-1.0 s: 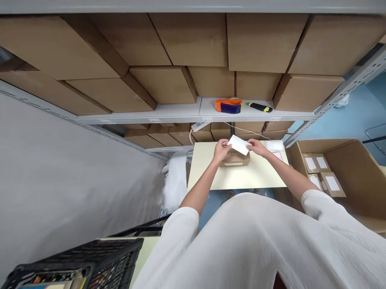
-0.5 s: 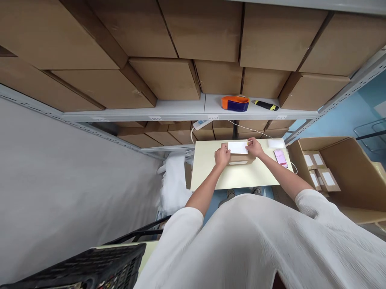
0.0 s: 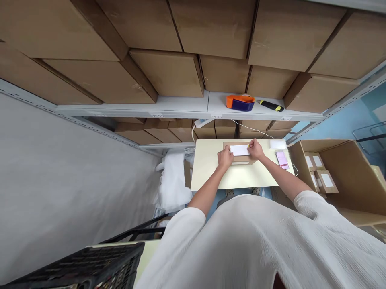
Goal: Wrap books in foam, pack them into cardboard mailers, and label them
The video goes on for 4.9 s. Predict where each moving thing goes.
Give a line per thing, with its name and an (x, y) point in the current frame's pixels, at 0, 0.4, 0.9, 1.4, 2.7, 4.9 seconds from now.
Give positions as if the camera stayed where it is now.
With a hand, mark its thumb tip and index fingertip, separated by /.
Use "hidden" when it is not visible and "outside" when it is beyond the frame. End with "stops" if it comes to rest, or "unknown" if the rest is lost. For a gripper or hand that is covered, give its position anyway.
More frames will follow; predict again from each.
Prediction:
white shipping label: (239, 150) (239, 150) (239, 150) (239, 151) (307, 164) (330, 197)
small cardboard mailer box: (239, 154) (239, 154) (239, 154) (239, 154) (299, 162) (329, 197)
left hand: (230, 153)/(231, 150) (230, 154)/(231, 151) (238, 161)/(240, 151) (234, 158)/(231, 147) (297, 168)/(295, 152) unknown
right hand: (249, 149)/(251, 145) (249, 149)/(249, 146) (238, 162)/(237, 152) (243, 158)/(246, 147) (307, 181)/(320, 169) (322, 195)/(327, 195)

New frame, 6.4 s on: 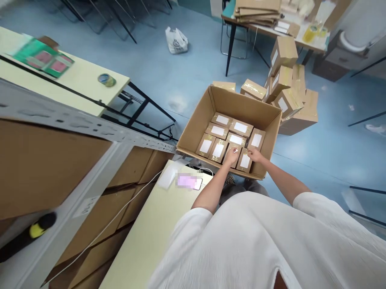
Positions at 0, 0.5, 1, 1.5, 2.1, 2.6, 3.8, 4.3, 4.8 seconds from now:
left hand: (239, 152)/(238, 148) (232, 164)/(230, 159) (219, 191)/(217, 183) (183, 280)/(178, 270) outside outside outside outside outside
right hand: (248, 154)/(246, 151) (251, 159)/(246, 156) (231, 175)/(226, 175) (188, 253)/(182, 258) outside outside outside outside outside

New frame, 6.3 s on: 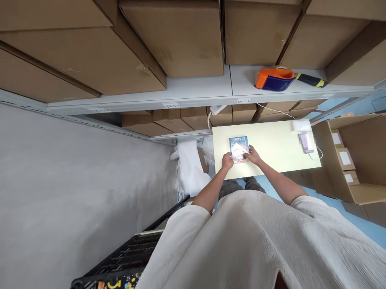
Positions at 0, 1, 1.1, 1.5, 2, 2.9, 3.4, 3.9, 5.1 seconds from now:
blue illustrated book: (239, 149) (240, 148) (238, 148) (227, 151) (233, 149) (233, 152) (242, 146) (227, 148) (222, 139)
left hand: (235, 159)/(234, 153) (242, 157)/(238, 149) (243, 152)/(238, 146) (224, 156)/(221, 149) (230, 158)/(228, 150) (233, 161)/(226, 149) (243, 150)/(241, 146) (224, 156)/(220, 146) (226, 159)/(226, 148)
right hand: (244, 154)/(248, 145) (243, 145)/(245, 150) unknown

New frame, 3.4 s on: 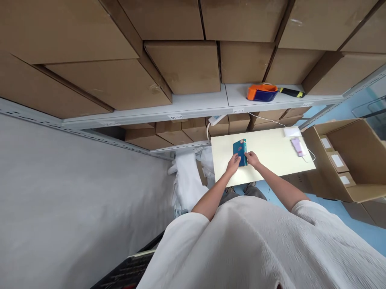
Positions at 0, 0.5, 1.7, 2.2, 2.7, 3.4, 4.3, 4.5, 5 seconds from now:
blue illustrated book: (240, 153) (225, 155) (220, 147) stops
orange and blue tape dispenser: (262, 93) (262, 93) (262, 93) (260, 93) (268, 105) (289, 151) (292, 152) stops
left hand: (241, 156)/(239, 153) (223, 163)/(219, 154) (226, 166)/(224, 156) (233, 163)/(232, 156) (248, 166)/(248, 159) (264, 176)/(262, 171) (244, 176)/(242, 169) (231, 184)/(229, 177) (200, 204)/(198, 196)
right hand: (243, 152)/(247, 155) (230, 166)/(230, 162) (236, 161)/(233, 154) (266, 100)/(267, 89) (274, 114)/(272, 109) (288, 157)/(288, 156) (263, 151)/(262, 150) (245, 157)/(245, 156) (204, 182)/(205, 180)

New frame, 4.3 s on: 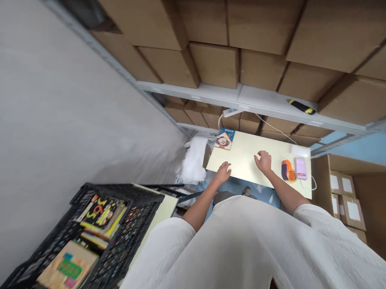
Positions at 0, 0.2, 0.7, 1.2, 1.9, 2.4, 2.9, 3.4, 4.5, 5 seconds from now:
white foam sheet: hidden hidden hidden hidden (195, 156) (196, 156) (194, 156) (194, 156) (192, 156) (187, 158)
left hand: (229, 171)/(231, 165) (215, 171)/(217, 165) (186, 176)/(188, 170) (186, 170)/(186, 166) (194, 172)/(193, 169) (195, 175)/(194, 173) (191, 176)/(189, 175) (189, 177)/(186, 175) (189, 175)/(187, 171) (190, 169)/(190, 163)
right hand: (256, 156)/(257, 156) (237, 155)/(238, 154) (196, 160)/(198, 159) (191, 158)/(192, 159) (196, 168)/(197, 164) (198, 167)/(199, 166) (197, 166)/(199, 166) (197, 166)/(199, 167) (193, 165)/(194, 168) (194, 157)/(194, 157)

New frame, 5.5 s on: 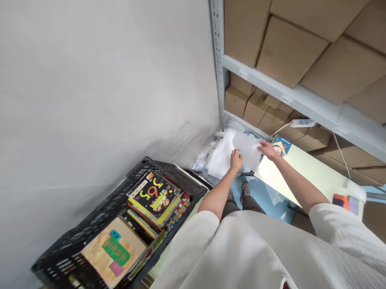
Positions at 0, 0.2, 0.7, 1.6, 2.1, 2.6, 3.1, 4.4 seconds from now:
blue illustrated book: (280, 146) (280, 146) (280, 146) (280, 146) (280, 146) (278, 147) hidden (292, 181)
white foam sheet: (249, 150) (260, 159) (283, 174) (285, 177) (282, 173) (276, 170) stops
left hand: (238, 156)/(241, 150) (249, 156)/(253, 151) (271, 176)/(275, 172) (272, 177)/(271, 166) (268, 168)/(269, 159) (268, 169)/(270, 155) (268, 170)/(270, 155) (279, 183)/(281, 172)
right hand: (256, 148)/(256, 145) (277, 156)/(278, 153) (302, 178)/(298, 174) (294, 186)/(294, 180) (293, 179)/(291, 175) (280, 156)/(280, 159) unknown

